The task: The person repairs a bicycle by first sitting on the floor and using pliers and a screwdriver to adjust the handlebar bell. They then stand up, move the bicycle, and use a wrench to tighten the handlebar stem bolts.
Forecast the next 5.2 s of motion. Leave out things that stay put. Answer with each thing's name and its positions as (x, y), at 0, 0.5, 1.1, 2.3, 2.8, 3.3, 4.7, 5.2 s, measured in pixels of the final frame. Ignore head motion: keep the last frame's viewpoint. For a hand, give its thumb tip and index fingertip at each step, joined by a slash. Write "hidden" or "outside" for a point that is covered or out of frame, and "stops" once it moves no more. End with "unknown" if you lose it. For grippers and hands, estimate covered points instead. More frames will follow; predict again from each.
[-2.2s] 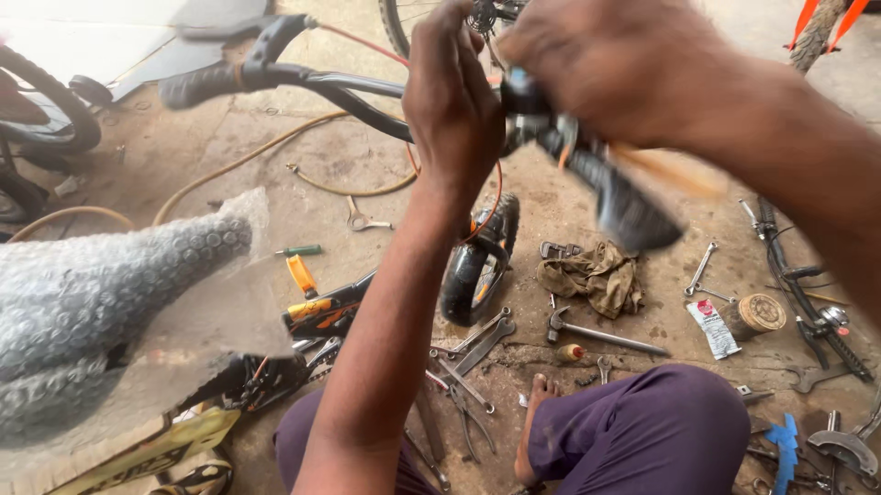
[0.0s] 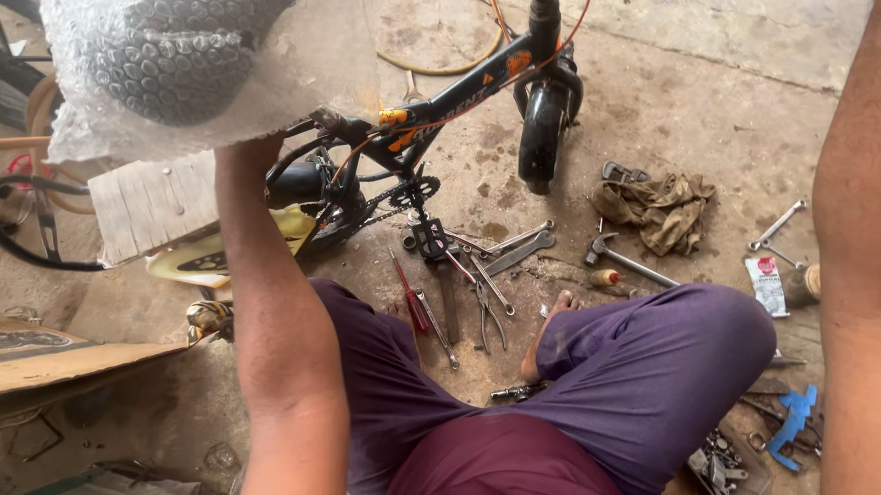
small black and orange child's bicycle with bubble-wrapped seat: (420, 121) (452, 108) (540, 46) (539, 19) (512, 9) outside (545, 5) (527, 9)
left hand: (282, 101)/(279, 110) (361, 63)/(356, 72) (444, 8)/(424, 13) (323, 19)/(323, 25) (370, 27)/(366, 36) (414, 82)/(399, 76) (464, 101)/(449, 91) (465, 98)/(448, 92)

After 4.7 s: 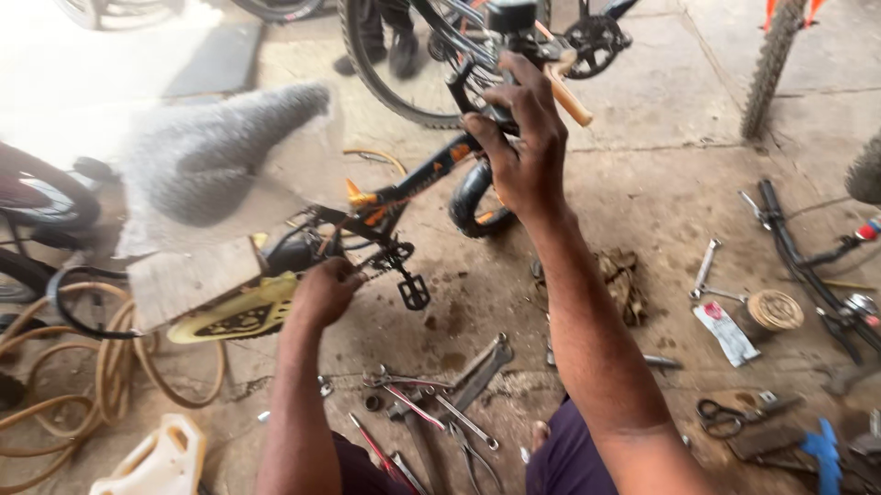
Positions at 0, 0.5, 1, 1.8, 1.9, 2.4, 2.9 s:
small black and orange child's bicycle with bubble-wrapped seat: (388, 203) (375, 211) (370, 212) (363, 225) (361, 226) (350, 228) (354, 196)
left hand: (362, 278)/(350, 271) (361, 278)/(348, 273) (357, 279)/(342, 274) (346, 287)/(332, 279) (348, 286)/(334, 280) (349, 287)/(334, 283) (336, 287)/(321, 280)
right hand: (468, 115)/(486, 95) (465, 118)/(484, 99) (483, 114)/(488, 90) (519, 118)/(520, 127) (520, 121)/(518, 125) (529, 116)/(537, 91) (527, 148)/(529, 144)

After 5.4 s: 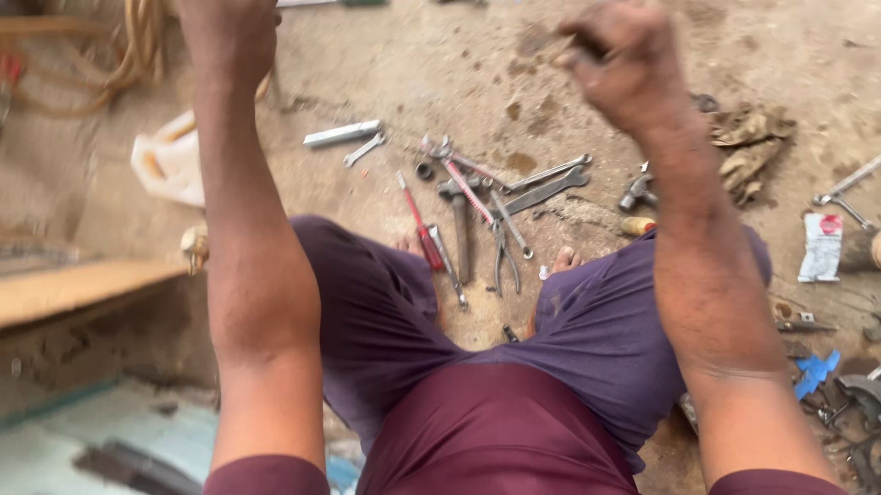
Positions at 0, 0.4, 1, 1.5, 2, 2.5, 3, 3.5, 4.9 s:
right hand: (565, 48)/(563, 33) (596, 46)/(600, 32) (606, 103)/(601, 84) (556, 145)/(551, 120) (569, 106)/(563, 88) unknown

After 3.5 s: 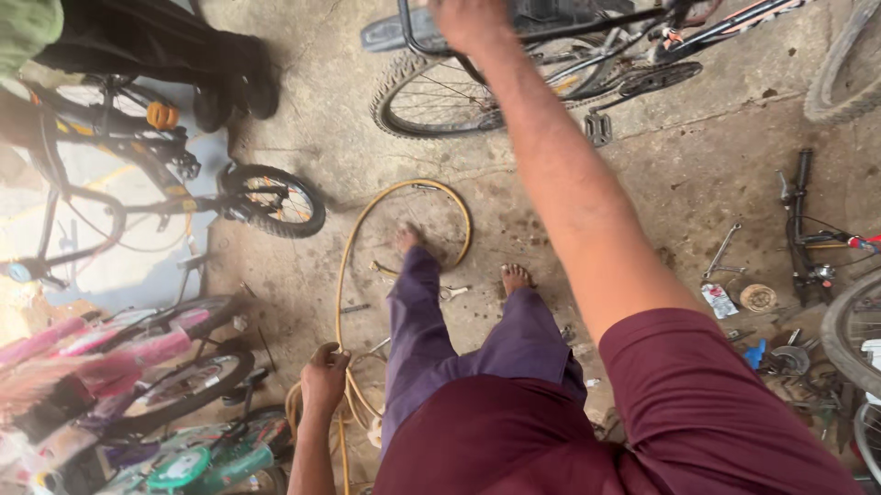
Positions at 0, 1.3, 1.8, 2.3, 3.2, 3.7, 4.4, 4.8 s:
large black, white and orange bicycle with rear rack: (668, 34) (552, 32) (487, 70) (562, 42) outside outside outside outside
left hand: (347, 347)/(336, 339) (420, 72)/(419, 69) (432, 79)/(419, 56) (445, 98)/(441, 73) (370, 50)/(387, 42) outside outside outside
right hand: outside (466, 20)/outside unknown

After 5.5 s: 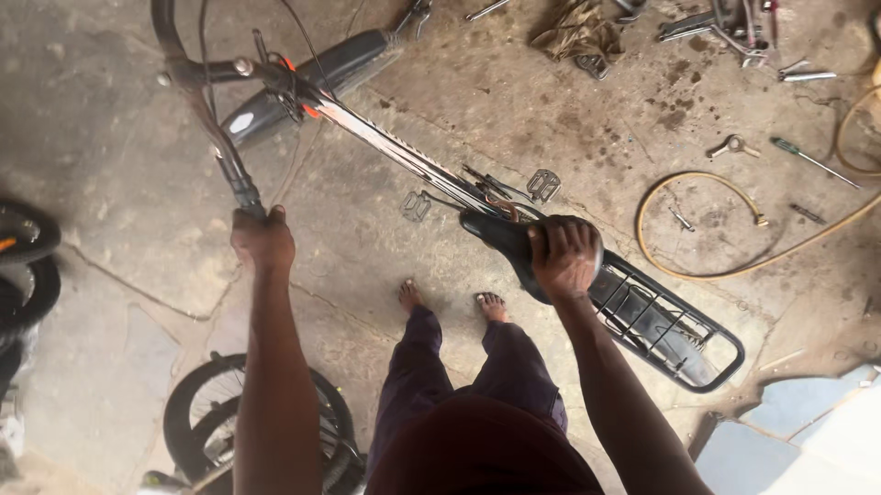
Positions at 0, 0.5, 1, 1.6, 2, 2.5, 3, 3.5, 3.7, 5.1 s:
large black, white and orange bicycle with rear rack: (447, 186) (472, 180) (526, 186) (604, 192) (628, 187) (627, 181) (622, 174) (621, 169) (623, 167) (688, 204)
left hand: (280, 209)/(259, 213) (291, 170)/(278, 170) (304, 123)/(290, 102) (410, 111)/(373, 96) (417, 96)/(393, 90) (420, 65)/(397, 48) (401, 61)/(380, 43) (411, 53)/(391, 31) (430, 44)/(411, 22) (516, 96)/(495, 71)
right hand: (532, 228)/(544, 227) (613, 197)/(619, 198) (690, 236)/(693, 236) (749, 239)/(753, 240) (770, 233)/(772, 235) (772, 223)/(776, 225) (759, 211)/(762, 213) (771, 206)/(770, 208) (783, 200)/(778, 204) (770, 215)/(762, 225)

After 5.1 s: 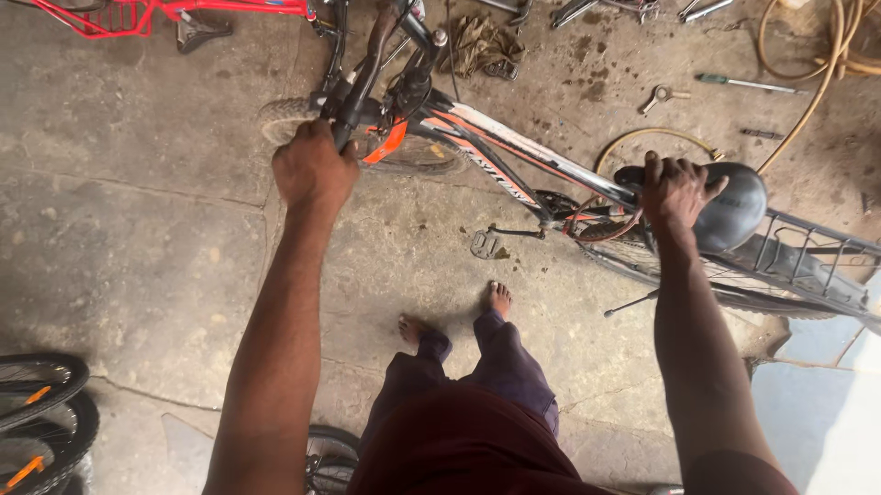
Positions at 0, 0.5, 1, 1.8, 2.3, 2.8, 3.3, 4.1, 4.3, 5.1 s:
large black, white and orange bicycle with rear rack: (557, 176) (583, 181) (601, 188) (644, 199) (637, 191) (634, 187) (621, 162) (529, 185) (506, 186) (555, 181)
left hand: (354, 142)/(325, 128) (396, 145)/(370, 126) (415, 150)/(391, 129) (447, 175)/(428, 159) (453, 179)/(434, 159) (447, 186)/(429, 164) (451, 178)/(441, 153) (344, 227)/(355, 207) (331, 199)/(337, 186) (334, 118)/(337, 111)
right hand: (654, 156)/(659, 166) (687, 156)/(687, 159) (684, 163)/(691, 175) (638, 177)/(644, 173) (552, 147)/(568, 115) (553, 97)/(560, 61) (494, 29)/outside (475, 149)/(529, 95) (451, 205)/(476, 148) (485, 187)/(543, 182)

